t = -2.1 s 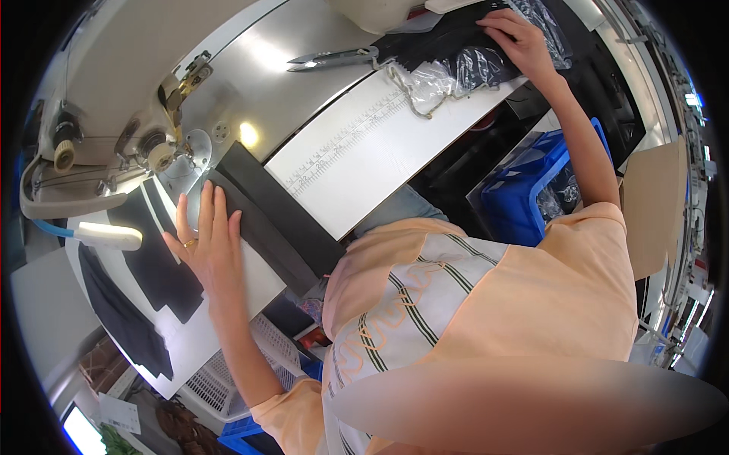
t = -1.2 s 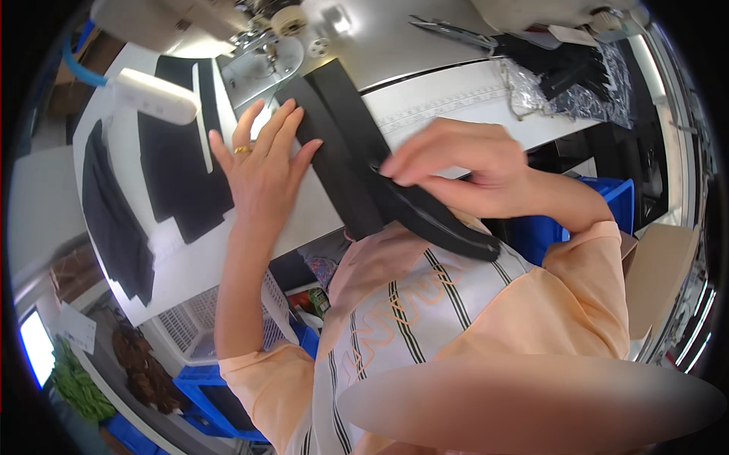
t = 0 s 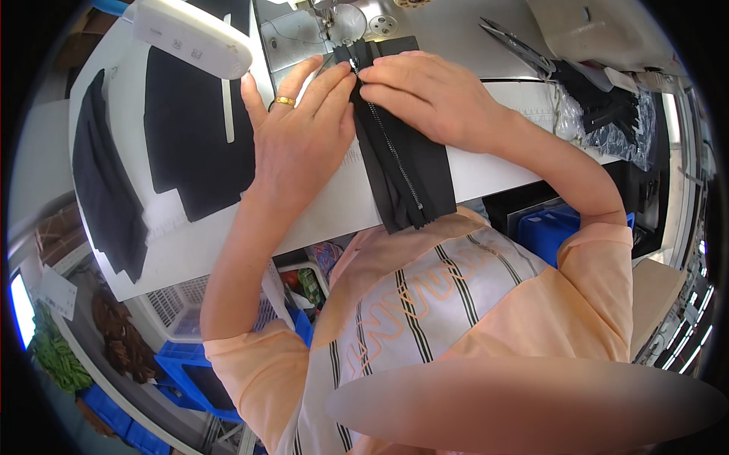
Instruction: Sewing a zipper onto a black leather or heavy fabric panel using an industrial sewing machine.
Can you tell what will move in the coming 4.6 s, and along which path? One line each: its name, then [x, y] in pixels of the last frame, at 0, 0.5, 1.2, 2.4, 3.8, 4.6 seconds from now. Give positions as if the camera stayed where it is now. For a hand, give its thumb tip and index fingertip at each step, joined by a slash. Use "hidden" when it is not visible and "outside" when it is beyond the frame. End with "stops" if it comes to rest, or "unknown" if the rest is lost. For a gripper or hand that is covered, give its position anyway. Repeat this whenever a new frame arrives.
black zipper: [387, 139] [375, 132] [384, 141] [385, 139] [442, 122] [422, 129]
folded black fabric strip: [415, 148] [405, 127] [416, 144] [413, 146] [467, 131] [451, 140]
black fabric panel with slot: [196, 123] [196, 123] [196, 123] [196, 123] [320, 146] [329, 129]
left hand: [340, 112]/[348, 81] [318, 89]/[345, 70] [368, 123]/[347, 74] [227, 178]/[220, 153] [354, 228]/[368, 199] [349, 238]/[361, 202]
right hand: [401, 112]/[375, 99] [413, 197]/[389, 179] [372, 86]/[357, 59] [389, 113]/[369, 83] [449, 104]/[446, 73] [426, 110]/[422, 78]

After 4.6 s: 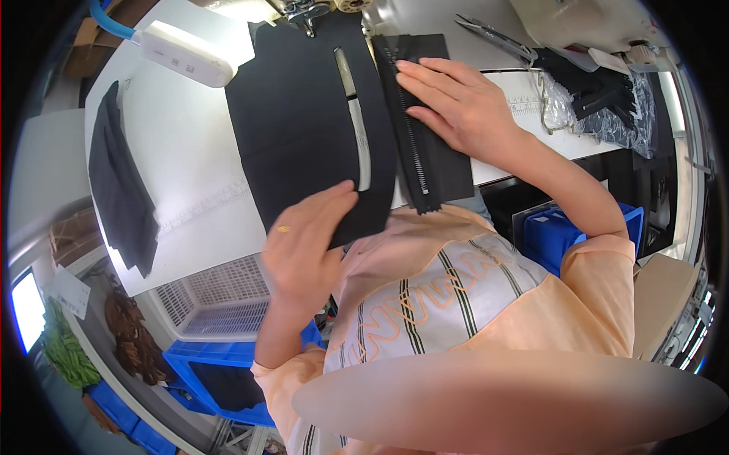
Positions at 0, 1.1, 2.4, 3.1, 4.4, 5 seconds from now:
black zipper: [409, 127] [374, 146] [371, 142] [364, 135] [366, 134] [364, 128]
folded black fabric strip: [433, 134] [422, 162] [420, 162] [413, 154] [411, 158] [410, 151]
black fabric panel with slot: [310, 127] [309, 164] [306, 160] [301, 133] [313, 139] [311, 134]
left hand: [337, 231]/[345, 196] [365, 227]/[371, 209] [359, 239]/[374, 203] [377, 230]/[364, 194] [348, 101]/[345, 69] [347, 100]/[337, 69]
right hand: [411, 109]/[403, 78] [391, 110]/[374, 82] [388, 110]/[373, 82] [379, 110]/[359, 83] [384, 114]/[374, 87] [384, 123]/[367, 80]

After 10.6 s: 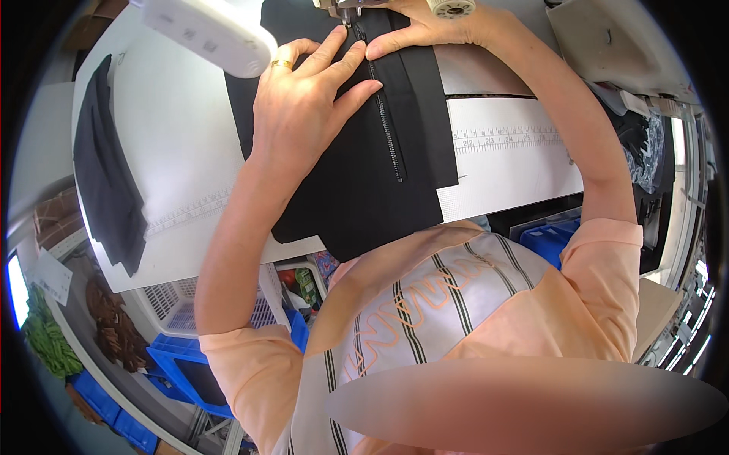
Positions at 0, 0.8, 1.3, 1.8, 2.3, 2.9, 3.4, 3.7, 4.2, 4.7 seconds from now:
black zipper: [382, 109] [379, 108] [378, 109] [379, 99] [373, 98] stops
folded black fabric strip: [431, 107] [429, 116] [428, 118] [433, 110] [425, 108] [429, 112] [429, 114] [430, 112] [425, 108] [423, 92]
black fabric panel with slot: [337, 123] [336, 124] [335, 125] [337, 116] [332, 116] [330, 117] [331, 116] [332, 116] [329, 112] [319, 110]
left hand: [366, 86]/[355, 49] [365, 83]/[354, 47] [365, 89]/[354, 52] [359, 78]/[353, 45] [351, 75]/[351, 41] [345, 70]/[347, 41] [342, 70]/[345, 42] [343, 71]/[342, 45] [339, 65]/[343, 37] [397, 233]/[384, 169]
right hand: [369, 61]/[362, 19] [383, 65]/[370, 34] [386, 63]/[376, 25] [386, 55]/[377, 25] [382, 50]/[377, 26] [365, 18]/[375, 13] [408, 49]/[370, 18] [411, 45]/[374, 16] [411, 38]/[374, 14] [435, 186]/[420, 172]

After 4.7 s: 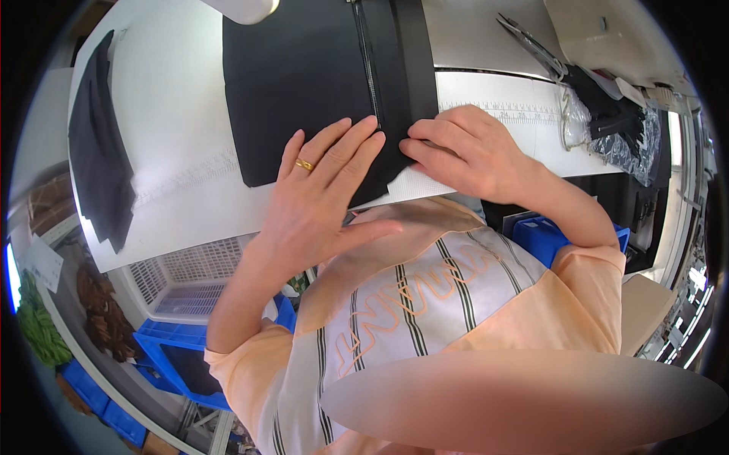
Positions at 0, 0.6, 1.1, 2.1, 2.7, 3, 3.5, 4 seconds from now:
black zipper: [368, 63] [369, 84] [363, 100] [366, 61] stops
folded black fabric strip: [417, 63] [401, 62] [401, 72] [422, 70] stops
black fabric panel with slot: [313, 77] [330, 61] [324, 74] [317, 88] stops
left hand: [388, 203]/[375, 136] [362, 58]/[365, 42] [369, 58]/[377, 37] [344, 179]/[370, 136] [353, 180]/[372, 140] [358, 180]/[371, 140] [350, 179]/[374, 137] [357, 182]/[370, 143]
right hand: [427, 157]/[412, 140] [383, 131]/[381, 119] [383, 142]/[374, 132] [389, 203]/[391, 174] stops

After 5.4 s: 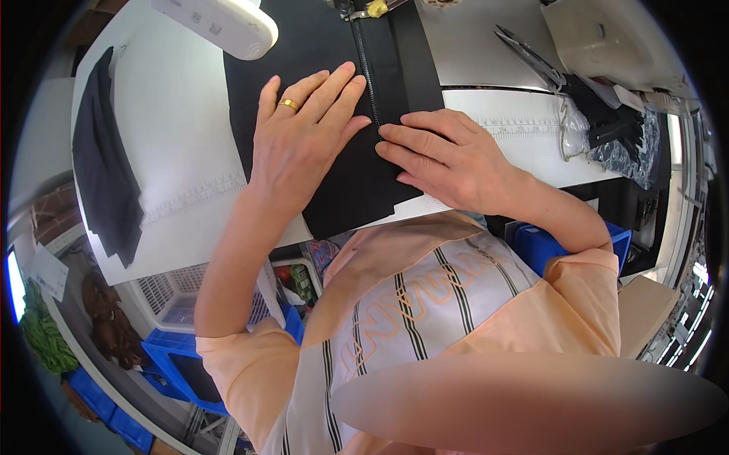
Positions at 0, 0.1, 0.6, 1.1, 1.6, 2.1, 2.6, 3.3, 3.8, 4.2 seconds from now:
black zipper: [364, 64] [364, 63] [365, 63] [361, 42] [358, 37] [359, 39] [358, 31] hidden hidden hidden
folded black fabric strip: [419, 64] [419, 62] [418, 59] [413, 40] [409, 29] [410, 29] [407, 15] [396, 18] hidden hidden
black fabric panel with slot: [319, 91] [319, 90] [319, 90] [320, 61] [318, 51] [317, 52] [312, 31] [297, 15] stops
left hand: [358, 121]/[356, 80] [359, 124]/[354, 80] [363, 124]/[354, 76] [358, 84]/[348, 42] [353, 67]/[344, 28] [352, 76]/[343, 38] [354, 95]/[347, 55] [359, 67]/[359, 36] [355, 63]/[350, 34] [353, 62]/[349, 33]
right hand: [407, 174]/[390, 148] [406, 175]/[388, 148] [408, 169]/[387, 141] [400, 133]/[380, 104] [393, 114]/[376, 86] [394, 112]/[375, 85] [391, 82]/[366, 52] [435, 23]/[405, 15] [381, 53]/[369, 30] [383, 54]/[370, 28]

